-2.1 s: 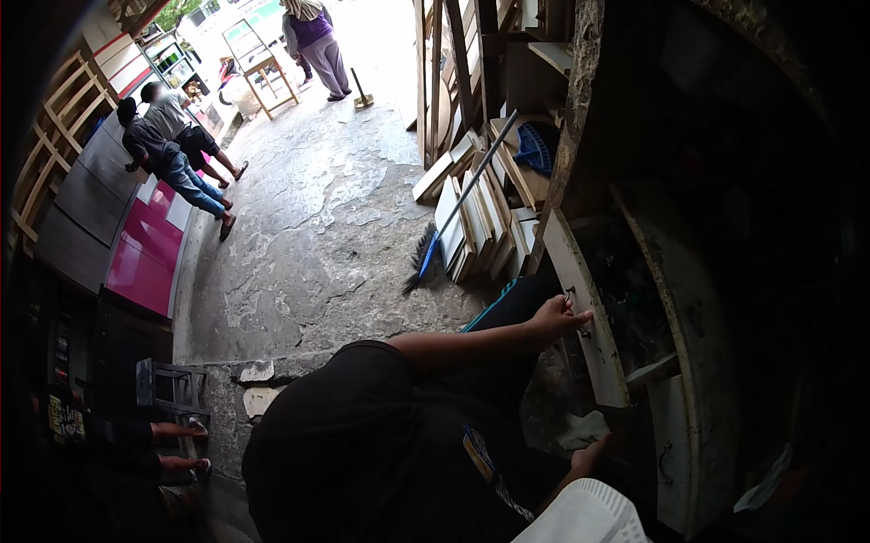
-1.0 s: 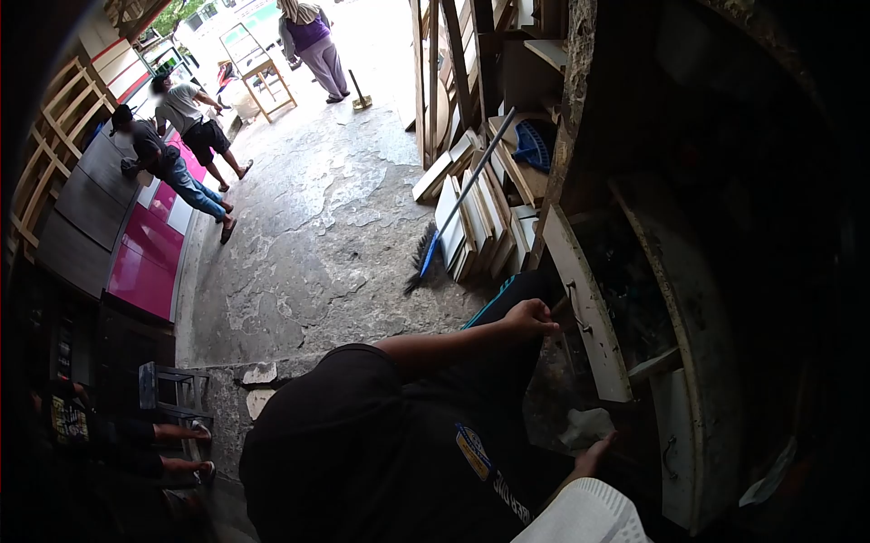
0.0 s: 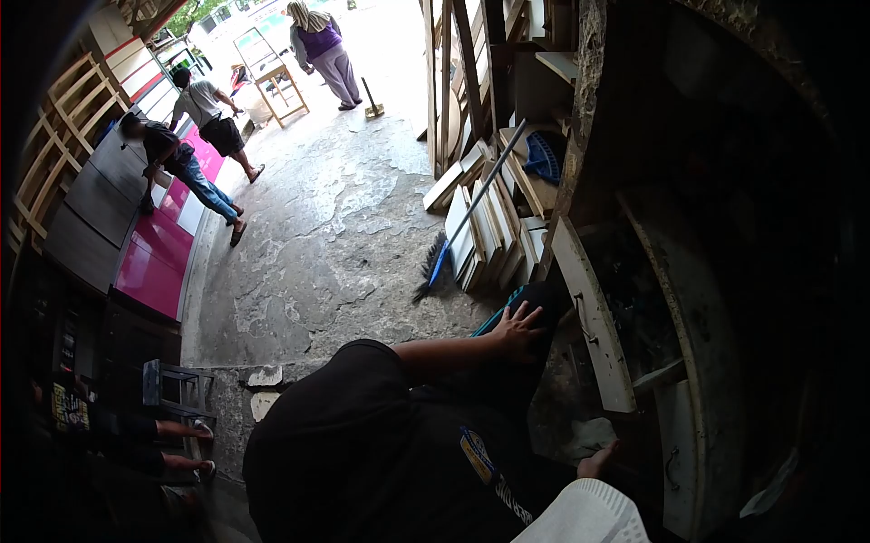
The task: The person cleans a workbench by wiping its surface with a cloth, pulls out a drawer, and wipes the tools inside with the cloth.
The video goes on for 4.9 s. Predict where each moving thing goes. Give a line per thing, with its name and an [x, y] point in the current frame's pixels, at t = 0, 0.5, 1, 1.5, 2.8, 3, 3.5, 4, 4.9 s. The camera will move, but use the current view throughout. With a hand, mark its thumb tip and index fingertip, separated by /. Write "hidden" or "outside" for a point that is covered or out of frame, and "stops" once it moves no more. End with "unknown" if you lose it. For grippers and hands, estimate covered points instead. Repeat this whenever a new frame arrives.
grey-green cloth: [590, 437] [614, 456] [609, 421] [594, 419] [663, 515] [648, 512] [646, 497] [631, 513] [630, 500]
white wooden drawer with metal handle: [608, 310] [608, 310] [608, 310] [608, 310] [636, 306] [637, 306] [633, 305] [634, 303] [639, 309]
left hand: [532, 361]/[546, 329] [536, 358]/[548, 329] [540, 354]/[552, 326] [603, 363]/[586, 290] [647, 338]/[628, 273] [648, 337]/[629, 274] [622, 299]/[616, 296] [657, 303]/[617, 293] [654, 273]/[634, 278]
right hand: [622, 438]/[609, 430] [655, 479]/[646, 453] [606, 427]/[624, 416] [600, 427]/[614, 416] outside/[671, 532] outside/[656, 536] [646, 536]/[658, 510] outside/[643, 525] [639, 529]/[645, 507]

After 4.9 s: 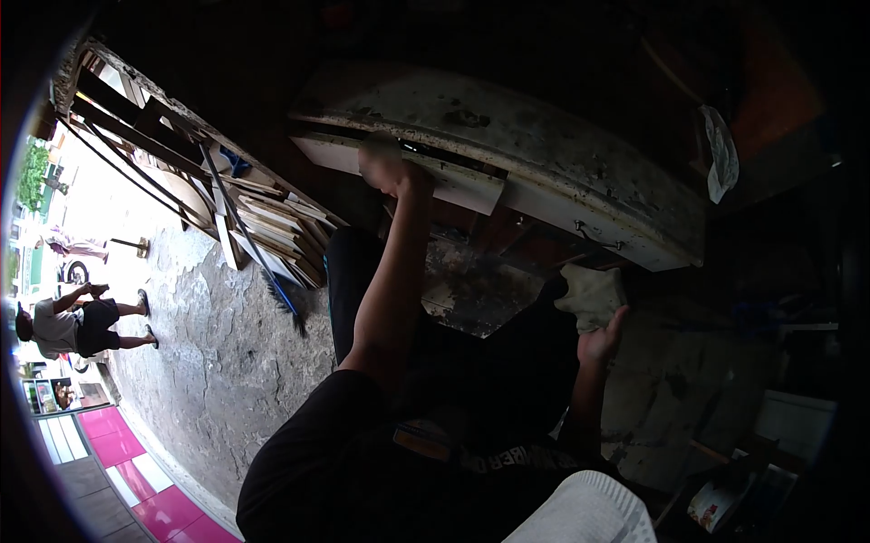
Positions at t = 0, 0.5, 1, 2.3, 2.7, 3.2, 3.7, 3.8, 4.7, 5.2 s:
grey-green cloth: [591, 296] [533, 301] [479, 252] [458, 244] [541, 273] [569, 264] [560, 316] [557, 321] [560, 305] [556, 315]
white wooden drawer with metal handle: [405, 168] [398, 168] [393, 174] [392, 169] [400, 170] [400, 166] [401, 167] [401, 168] [397, 168] [383, 201]
white wooden drawer with metal handle: [595, 229] [595, 229] [595, 229] [595, 229] [595, 229] [600, 232] [593, 257] [590, 260] [585, 247] [584, 254]
left hand: [369, 137]/[370, 154] [378, 173]/[383, 181] [371, 156]/[373, 176] [385, 160]/[375, 175] [379, 159]/[375, 175] [381, 158]/[374, 175] [383, 158]/[376, 173] [383, 158]/[373, 174] [380, 159]/[374, 175] [357, 219]/[354, 225]
right hand: [629, 309]/[613, 285] [543, 278]/[537, 274] [477, 224]/[499, 211] [447, 213]/[474, 204] [562, 247]/[570, 240] [613, 252]/[600, 239] [610, 293]/[594, 305] [607, 296]/[592, 308] [609, 282]/[594, 295] [608, 291]/[593, 304]

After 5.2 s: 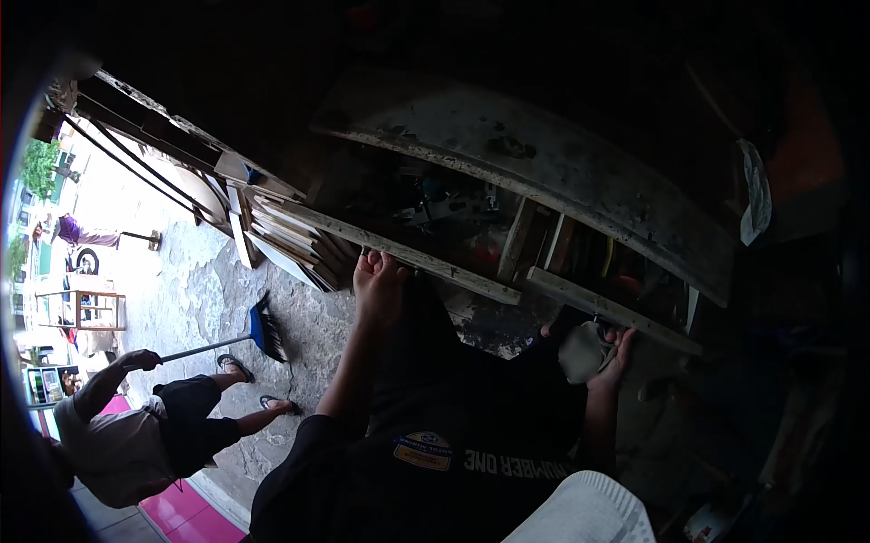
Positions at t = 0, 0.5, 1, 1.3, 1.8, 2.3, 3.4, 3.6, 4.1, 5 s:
grey-green cloth: [583, 352] [583, 354] [575, 361] [571, 369] [576, 346] [587, 306] [478, 288] [466, 276] [453, 268] [454, 242]
white wooden drawer with metal handle: [415, 228] [429, 193] [426, 202] [426, 222] [437, 195] [435, 192] [392, 196] [389, 201] [389, 194] [399, 184]
white wooden drawer with metal handle: [617, 293] [611, 293] [611, 298] [615, 299] [618, 294] [633, 281] [628, 260] stops
left hand: [387, 249]/[384, 255] [417, 181]/[406, 196] [409, 194]/[400, 208] [394, 226]/[389, 237] [412, 182]/[407, 196] [412, 186]/[411, 198] [403, 194]/[400, 209] [384, 202]/[395, 212] [361, 193]/[358, 177] [378, 184]/[370, 168]
right hand: [637, 331]/[621, 342] [636, 331]/[622, 342] [622, 339]/[607, 338] [613, 345]/[599, 342] [614, 327]/[601, 328] [627, 282]/[612, 284] [470, 237]/[470, 204] [469, 233]/[465, 206] [454, 227]/[462, 206] [463, 207]/[471, 198]

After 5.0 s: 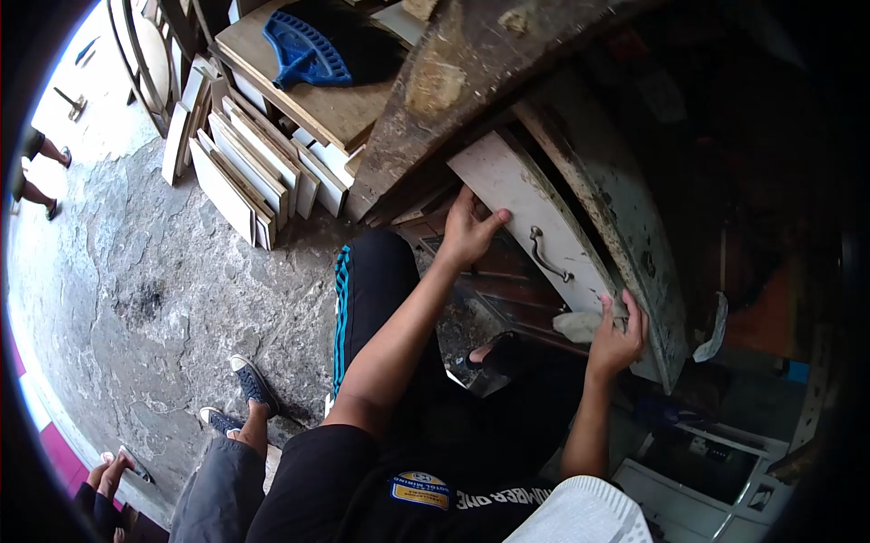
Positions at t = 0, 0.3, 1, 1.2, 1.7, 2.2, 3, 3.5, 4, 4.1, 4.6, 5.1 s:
grey-green cloth: [582, 323] [590, 336] [566, 338] [557, 327] [585, 336] [589, 338] [582, 357] [539, 412] [531, 417] [527, 418] [522, 414] [532, 418]
white wooden drawer with metal handle: [541, 231] [553, 236] [544, 240] [542, 239] [556, 263] [563, 267] [554, 277] [526, 294] [527, 311] [525, 311] [508, 293] [525, 307]
left hand: [509, 211]/[492, 178] [506, 208]/[495, 185] [494, 209]/[511, 205] [503, 216]/[511, 208] [511, 220]/[485, 196] [509, 180]/[461, 147] [477, 185]/[460, 158] [376, 258]/[345, 218] [409, 293]/[371, 258] [416, 299]/[376, 263] [571, 306]/[580, 253] [568, 262]/[568, 225]
right hand: [608, 300]/[622, 298] [614, 317]/[639, 315] [588, 314]/[593, 307] [587, 310]/[587, 302] [587, 328]/[592, 326] [587, 335]/[598, 331] [580, 351]/[590, 345] [541, 403]/[553, 395] [535, 403]/[549, 392] [531, 404]/[544, 391] [526, 400]/[539, 390] [535, 405]/[546, 395]

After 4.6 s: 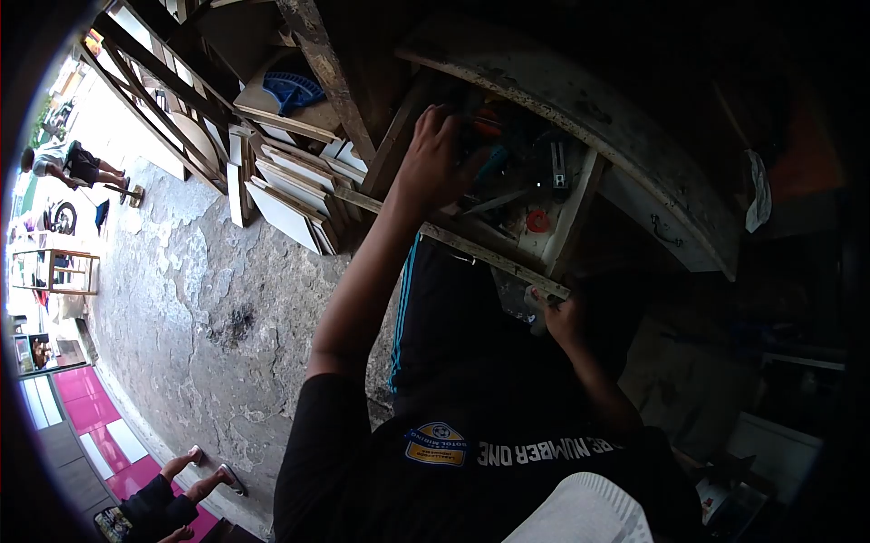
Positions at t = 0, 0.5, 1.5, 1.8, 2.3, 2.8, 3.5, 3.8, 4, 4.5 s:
grey-green cloth: [538, 310] [545, 308] [547, 295] [559, 258] [562, 254] [569, 245] [558, 260] stops
white wooden drawer with metal handle: [476, 187] [483, 189] [482, 180] [488, 165] [494, 172] [486, 164] [491, 156] [491, 155] [496, 162] [490, 162]
left hand: [480, 151]/[459, 108] [494, 133]/[480, 107] [450, 208]/[378, 186] [475, 168]/[399, 151] [487, 134]/[490, 112] [485, 110]/[480, 85] [512, 117]/[500, 102] [512, 123]/[500, 111] [504, 125]/[494, 117] [478, 174]/[410, 133]
right hand: [536, 291]/[549, 280] [541, 291]/[553, 280] [549, 278]/[563, 268] [562, 234]/[576, 228] [565, 232]/[577, 225] [569, 238]/[578, 230] [564, 234]/[584, 217] [564, 233]/[583, 217] [564, 235]/[584, 220] [566, 233]/[576, 222]

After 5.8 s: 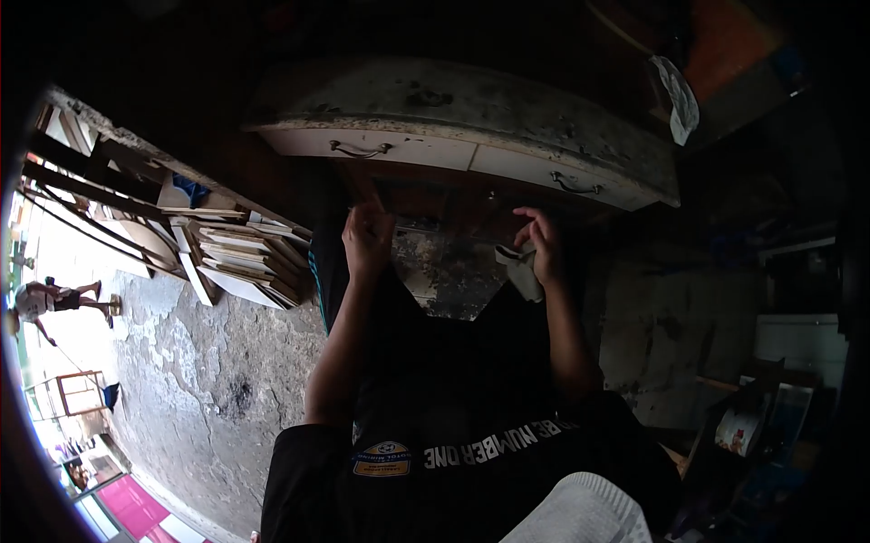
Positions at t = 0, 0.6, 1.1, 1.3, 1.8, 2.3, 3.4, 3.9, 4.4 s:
grey-green cloth: [521, 270] [552, 221] [572, 238] [571, 298] [565, 368] [692, 332] [685, 318] [680, 288] [675, 300]
white wooden drawer with metal handle: [570, 178] [575, 182] [590, 192] [585, 219] [579, 260] [567, 257] [565, 266] stops
left hand: [388, 215]/[376, 207] [450, 259]/[442, 242] [438, 251]/[427, 219] [436, 244]/[423, 217] [504, 232]/[505, 223] [499, 232]/[501, 227] [438, 267]/[428, 238] [403, 233]/[391, 203] [605, 279]/[622, 257]
right hand: [524, 224]/[519, 214] [588, 188]/[566, 185] [608, 209]/[600, 208] [605, 266]/[594, 261] [594, 341]/[584, 331] [698, 321]/[696, 306] [714, 315]/[696, 302] [717, 299]/[703, 277] [698, 313]/[688, 292]

